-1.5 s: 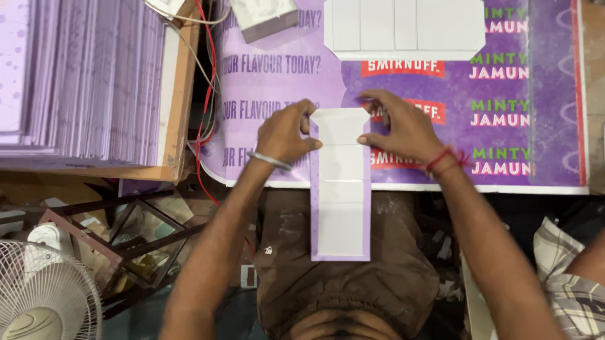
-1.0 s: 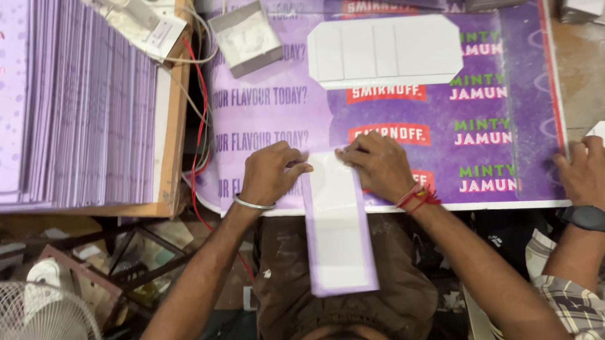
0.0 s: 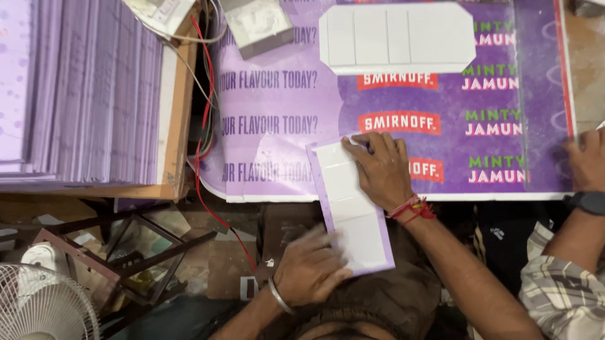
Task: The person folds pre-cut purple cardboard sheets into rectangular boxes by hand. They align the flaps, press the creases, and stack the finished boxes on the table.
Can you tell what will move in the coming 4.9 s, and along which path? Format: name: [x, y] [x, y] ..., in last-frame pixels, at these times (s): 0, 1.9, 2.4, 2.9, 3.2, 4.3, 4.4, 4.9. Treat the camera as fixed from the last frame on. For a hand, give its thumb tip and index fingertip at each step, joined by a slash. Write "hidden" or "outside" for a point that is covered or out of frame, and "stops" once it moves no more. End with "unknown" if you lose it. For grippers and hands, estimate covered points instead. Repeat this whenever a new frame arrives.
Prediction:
purple-edged white cardboard box blank: [352, 206] outside hidden hidden hidden hidden hidden hidden
purple-edged white cardboard box blank: [397, 38] [397, 38] [383, 151] [378, 208] [350, 187] [358, 164] stops
left hand: [345, 266]/[340, 244] [352, 126]/[338, 117] [316, 97]/[302, 87] [342, 199]/[328, 158] [323, 169]/[317, 153] [342, 173]/[311, 135] [350, 169]/[314, 134] [361, 185]/[322, 135]
right hand: [357, 158]/[344, 142] outside [354, 215]/[366, 144] [379, 241]/[368, 206] [367, 201]/[387, 143] [384, 139]/[381, 131] stops

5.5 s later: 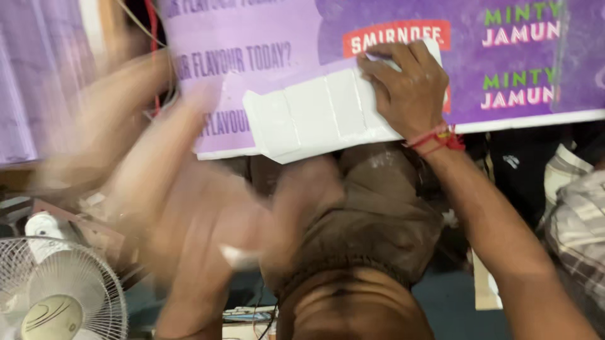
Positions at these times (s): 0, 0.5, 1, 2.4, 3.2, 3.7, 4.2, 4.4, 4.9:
purple-edged white cardboard box blank: [342, 106] [338, 111] [342, 109] [341, 109] [340, 142] [315, 83] [329, 141] [334, 129] [330, 133]
left hand: [285, 147]/[245, 87] [212, 339]/[124, 182] outside/[71, 183] [363, 129]/[304, 77] [217, 194]/[177, 162] [283, 219]/[215, 184] [289, 139]/[286, 114] [296, 113]/[300, 87] [295, 109]/[292, 94]
right hand: [370, 74]/[366, 68] [368, 72]/[363, 68] [369, 75]/[363, 70] [355, 93]/[356, 72] [331, 127]/[333, 81] [350, 110]/[360, 78] [415, 107]/[436, 46] [366, 125]/[364, 72] [356, 119]/[363, 97]

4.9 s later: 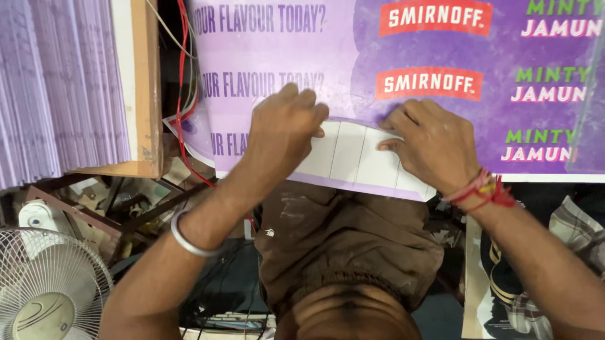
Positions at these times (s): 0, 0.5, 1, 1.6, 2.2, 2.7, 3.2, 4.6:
purple-edged white cardboard box blank: [352, 157] [339, 152] [339, 150] [338, 142] [342, 139] [343, 144] [344, 150] [343, 163]
left hand: [320, 132]/[318, 117] [386, 174]/[353, 113] [349, 190]/[340, 164] [330, 87]/[345, 8] [328, 78]/outside [341, 81]/outside [341, 89]/[336, 50] [351, 125]/[321, 66]
right hand: [379, 146]/[389, 126] [382, 159]/[378, 133] [383, 166]/[392, 148] [378, 92]/[405, 69] [379, 90]/[408, 68] [377, 92]/[419, 56] [380, 98]/[398, 56] [387, 123]/[393, 103]

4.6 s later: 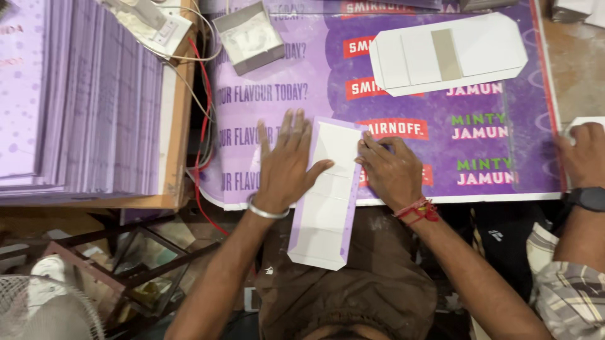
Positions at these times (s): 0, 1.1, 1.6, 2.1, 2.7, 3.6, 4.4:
purple-edged white cardboard box blank: [328, 193] [357, 163] [356, 191] [355, 182] [353, 179] [355, 208] [358, 206]
left hand: [332, 163]/[307, 122] [363, 204]/[345, 153] [331, 164]/[321, 112] [331, 157]/[328, 88] [330, 154]/[331, 84] [334, 157]/[330, 136] [357, 176]/[330, 127]
right hand: [358, 160]/[360, 144] [381, 230]/[383, 243] [373, 148]/[384, 130] [369, 145]/[380, 121] [366, 143]/[378, 118] [370, 164]/[368, 132] [374, 153]/[371, 141]

